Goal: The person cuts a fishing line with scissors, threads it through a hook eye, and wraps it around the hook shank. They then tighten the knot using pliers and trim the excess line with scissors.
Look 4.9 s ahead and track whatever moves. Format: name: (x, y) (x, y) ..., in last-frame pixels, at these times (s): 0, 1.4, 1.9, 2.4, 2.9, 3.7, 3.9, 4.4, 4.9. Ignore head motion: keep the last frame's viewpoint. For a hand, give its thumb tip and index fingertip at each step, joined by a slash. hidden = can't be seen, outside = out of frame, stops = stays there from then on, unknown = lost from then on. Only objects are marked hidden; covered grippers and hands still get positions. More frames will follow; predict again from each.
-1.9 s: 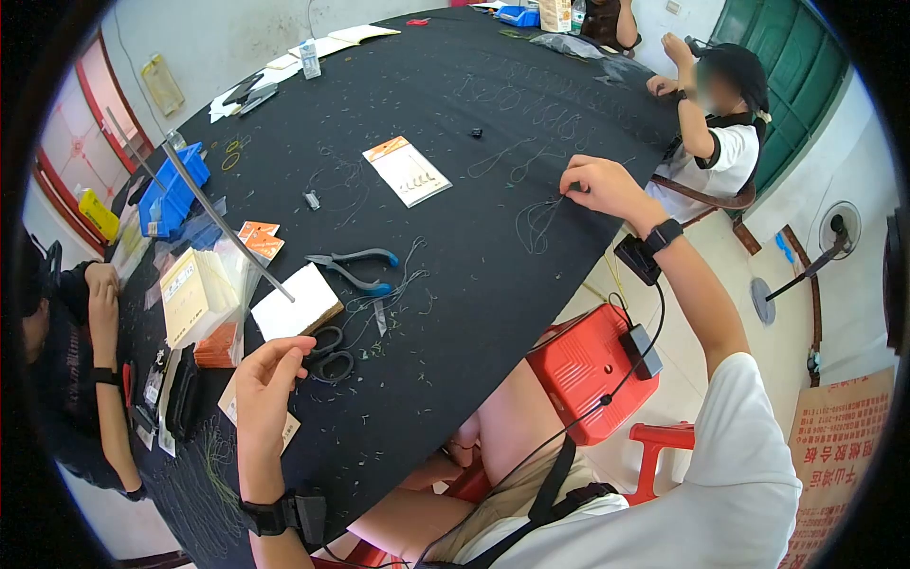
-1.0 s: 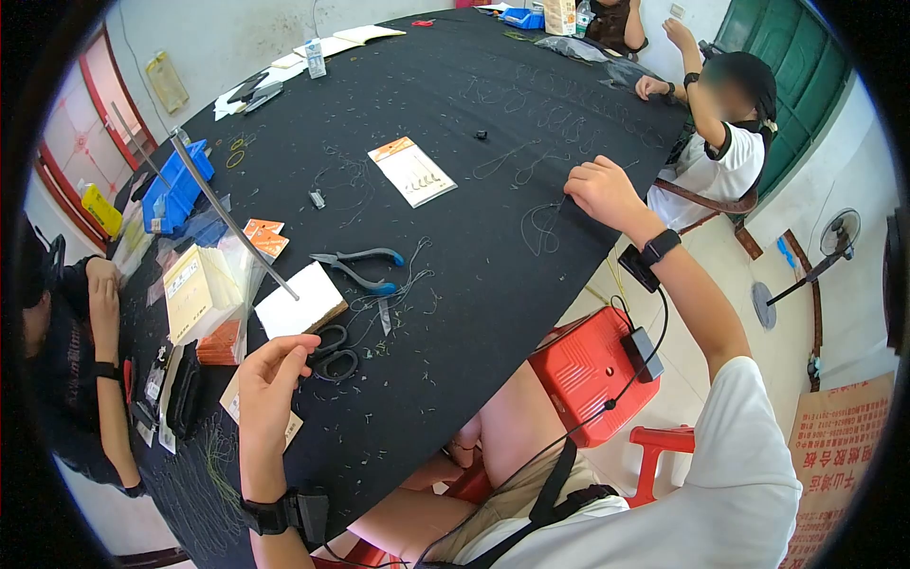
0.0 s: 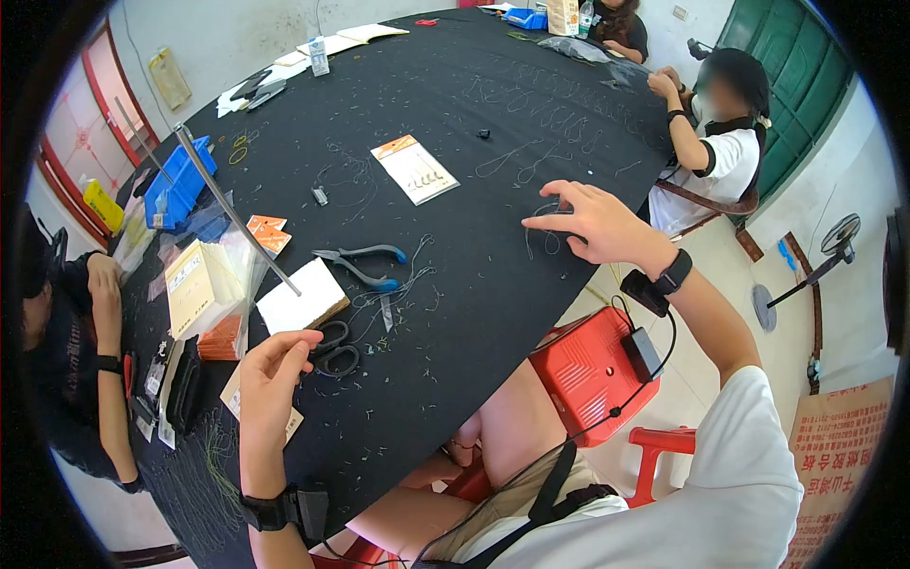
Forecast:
bundle of looped fishing line: (542, 236) hidden (503, 261) stops
thin dark fishing line strand: hidden hidden hidden hidden (470, 276) hidden hidden hidden (255, 367)
right hand: (577, 233)/(536, 224) (490, 279)/(478, 274) (630, 162)/(619, 151) (630, 157)/(627, 153) (521, 221)/(504, 214) (266, 283)/(255, 272) (278, 302)/(267, 298) (283, 379)/(271, 364) (281, 369)/(280, 363)

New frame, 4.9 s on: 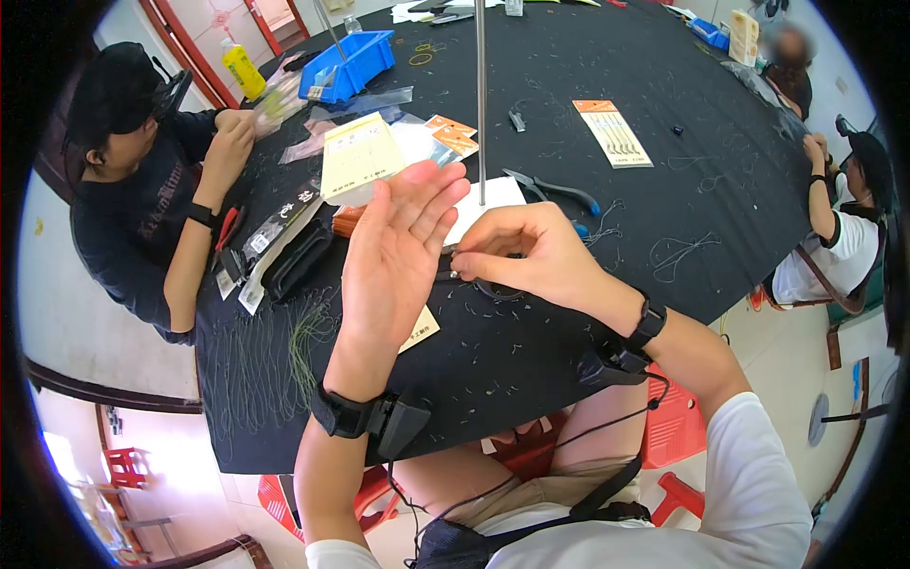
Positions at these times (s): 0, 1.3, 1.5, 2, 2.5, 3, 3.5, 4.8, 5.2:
small metal fishing hook: (454, 273) (470, 210) (470, 211) (471, 219) (472, 216) (469, 219) (467, 213) (468, 222) (475, 214)
thin dark fishing line strand: (441, 253) (460, 213) (460, 214) (463, 211) (466, 209) (463, 209) (458, 206) hidden hidden
left hand: (374, 185)/(429, 164) (452, 211)/(459, 199) (452, 212)/(458, 199) (456, 216)/(462, 204) (453, 212)/(458, 198) (448, 214)/(453, 197) (442, 211)/(445, 194) (453, 219)/(458, 208) (459, 218)/(463, 203)
right hand: (468, 267)/(466, 260) (488, 214)/(474, 218) (489, 213)/(474, 218) (484, 221)/(468, 226) (491, 215)/(482, 213) (486, 221)/(474, 226) (488, 218)/(477, 220) (485, 221)/(475, 221) (488, 218)/(479, 214)

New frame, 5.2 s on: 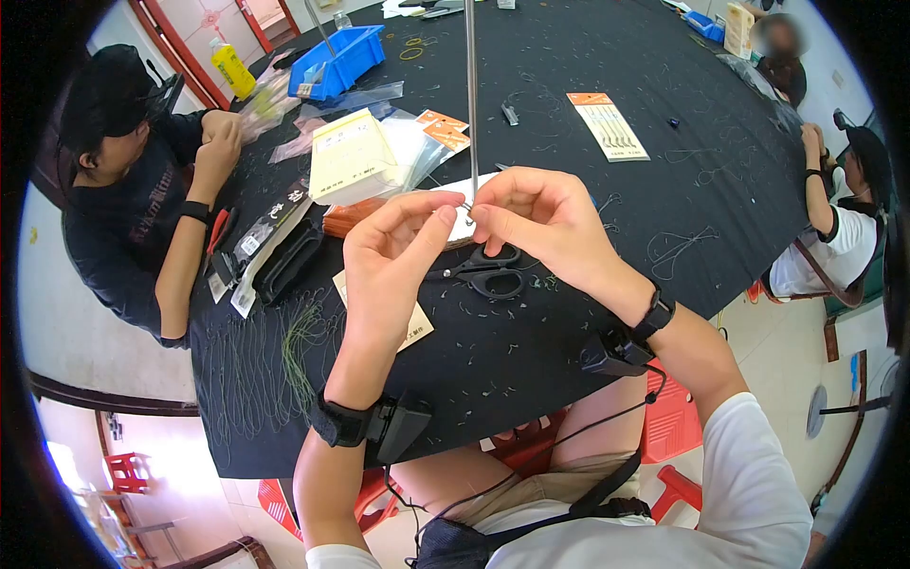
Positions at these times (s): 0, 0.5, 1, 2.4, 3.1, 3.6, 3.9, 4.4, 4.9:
small metal fishing hook: (466, 212) (467, 209) (466, 209) (471, 212) (471, 211) (471, 210) (469, 211) (451, 304) (462, 245)
thin dark fishing line strand: hidden hidden hidden hidden hidden (462, 209) (458, 208) (428, 292) (403, 238)
left hand: (450, 217)/(454, 201) (451, 215)/(456, 203) (458, 222)/(458, 206) (448, 220)/(452, 214) (459, 228)/(453, 217) (430, 204)/(449, 199) (420, 205)/(440, 208) (342, 210)/(385, 145) (288, 190)/(336, 138)
right hand: (481, 216)/(471, 212) (485, 208)/(467, 210) (483, 210)/(464, 213) (486, 225)/(494, 213) (482, 235)/(490, 220) (485, 229)/(493, 215) (484, 227)/(490, 216) (475, 307)/(475, 298) (479, 262)/(479, 254)

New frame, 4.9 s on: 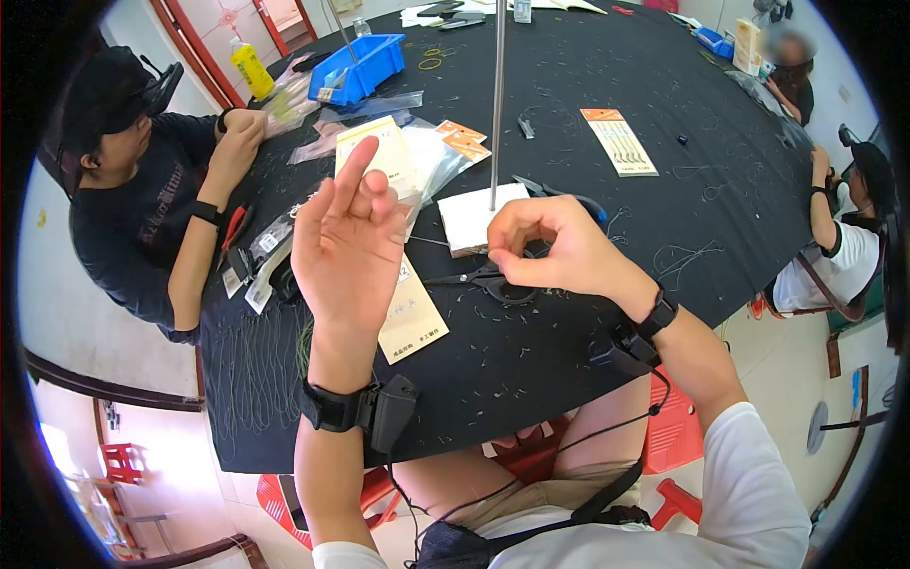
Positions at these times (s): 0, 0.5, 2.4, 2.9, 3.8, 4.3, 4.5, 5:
small metal fishing hook: (483, 250) (490, 239) (495, 233) (494, 229) (490, 228) (487, 228) (488, 227) (495, 241)
thin dark fishing line strand: (429, 240) (414, 230) (409, 226) (403, 223) (403, 224) (401, 223) (404, 224) (409, 229)
left hand: (322, 189)/(369, 142) (470, 249)/(469, 232) (482, 248)/(485, 235) (480, 235)/(480, 231) (482, 240)/(480, 230) (474, 232)/(476, 221) (477, 235)/(476, 223) (482, 248)/(479, 237)
right hand: (499, 267)/(499, 259) (505, 249)/(513, 237) unknown

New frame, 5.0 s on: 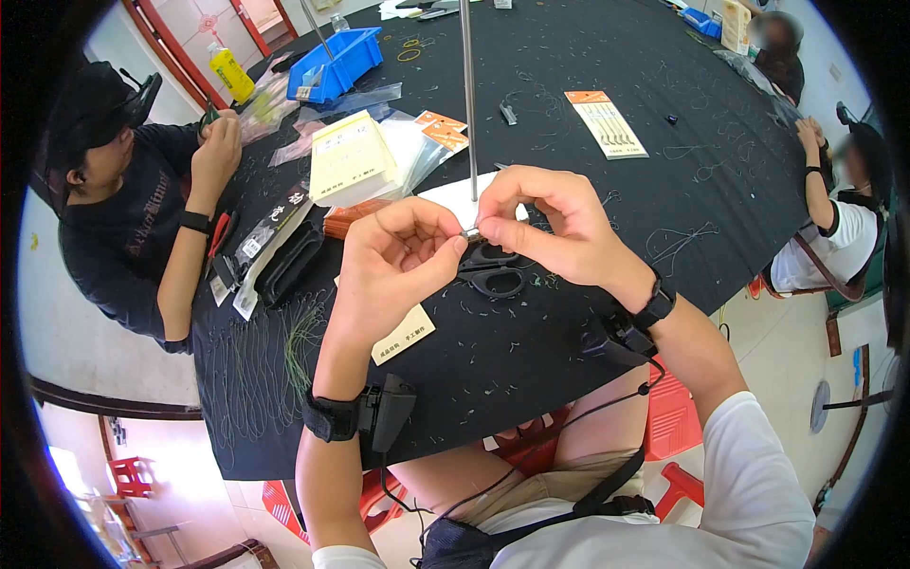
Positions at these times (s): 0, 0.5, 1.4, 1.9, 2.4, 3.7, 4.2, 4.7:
small metal fishing hook: (472, 235) (470, 235) (465, 218) (464, 219) (465, 224) stops
left hand: (460, 243)/(456, 232) (462, 245)/(458, 234) (455, 229)/(454, 222) (451, 225)/(450, 217) (456, 235)/(452, 227) (456, 236)/(455, 223) (459, 238)/(456, 227) (448, 225)/(455, 224)

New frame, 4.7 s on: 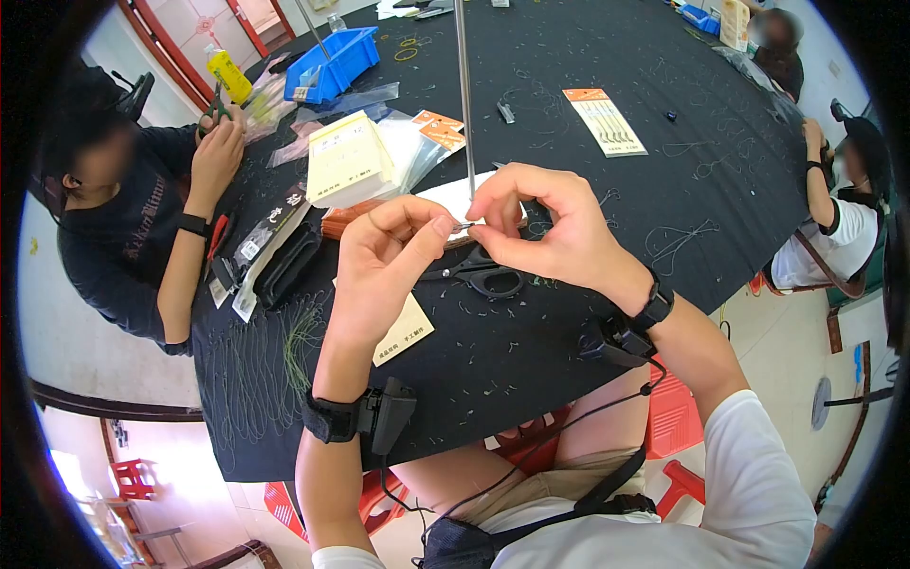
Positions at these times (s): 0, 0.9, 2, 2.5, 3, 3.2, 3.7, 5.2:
small metal fishing hook: (465, 226) (467, 221) (466, 217) stops
left hand: (444, 225)/(452, 225) (451, 227)/(457, 224) (448, 217)/(457, 220) (438, 210)/(447, 209) (432, 204)/(441, 204) (433, 205)/(442, 204) unknown
right hand: (478, 237)/(481, 224) (482, 229)/(481, 217) (483, 224)/(479, 211) (483, 221)/(481, 209) (481, 223)/(480, 212) (481, 221)/(478, 205) (476, 224)/(470, 207) (491, 216)/(484, 207)

